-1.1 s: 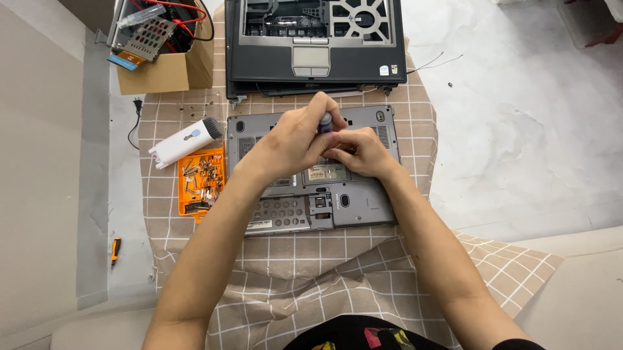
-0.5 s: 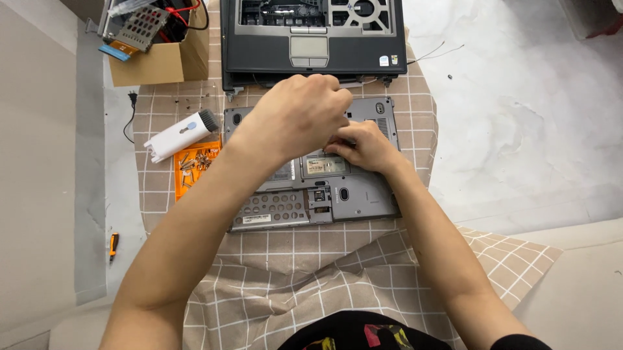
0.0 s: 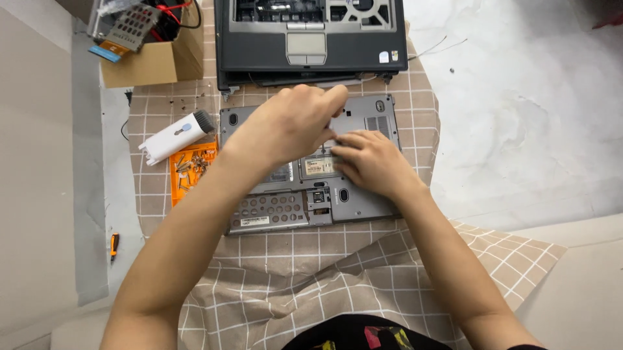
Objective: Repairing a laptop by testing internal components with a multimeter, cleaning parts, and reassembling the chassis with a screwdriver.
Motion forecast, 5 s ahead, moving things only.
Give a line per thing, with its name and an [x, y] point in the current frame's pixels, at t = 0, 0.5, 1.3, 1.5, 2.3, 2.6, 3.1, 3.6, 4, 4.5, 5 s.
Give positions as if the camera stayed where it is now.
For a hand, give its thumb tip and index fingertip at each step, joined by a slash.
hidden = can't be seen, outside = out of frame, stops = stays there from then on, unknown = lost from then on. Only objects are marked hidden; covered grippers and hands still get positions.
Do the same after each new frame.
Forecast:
blue-handled screwdriver: [323, 147] [297, 110] [305, 117] [306, 116] [304, 117] [301, 116] [302, 117] [311, 126] [317, 133] [324, 140] [323, 146]
left hand: [330, 136]/[331, 112] [308, 117]/[298, 103] [316, 122]/[304, 112] [316, 124]/[305, 111] [315, 122]/[304, 111] [309, 123]/[301, 111] [306, 125]/[304, 111] [331, 129]/[330, 107] [343, 113]/[344, 99] [339, 102]/[326, 105] [332, 119]/[322, 100]
right hand: [333, 163]/[330, 152] [325, 169]/[326, 141] [324, 168]/[332, 139] [324, 168]/[331, 139] [324, 169]/[332, 139] [326, 166]/[332, 139] [326, 162]/[331, 141] [328, 155]/[333, 136] [330, 129]/[339, 131] [324, 127]/[335, 118] [317, 134]/[318, 107]

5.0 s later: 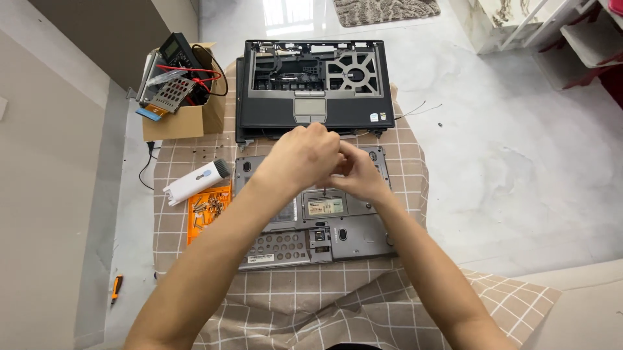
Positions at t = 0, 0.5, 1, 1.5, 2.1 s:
blue-handled screwdriver: [324, 189] [326, 170] [324, 185] stops
left hand: [331, 167]/[323, 152] [321, 153]/[325, 150] [330, 158]/[326, 146] [347, 160]/[333, 152] [329, 157]/[330, 156]
right hand: [319, 179]/[320, 157] [329, 160]/[323, 164] [322, 169]/[322, 174] [326, 170]/[327, 170] [328, 167]/[329, 169]

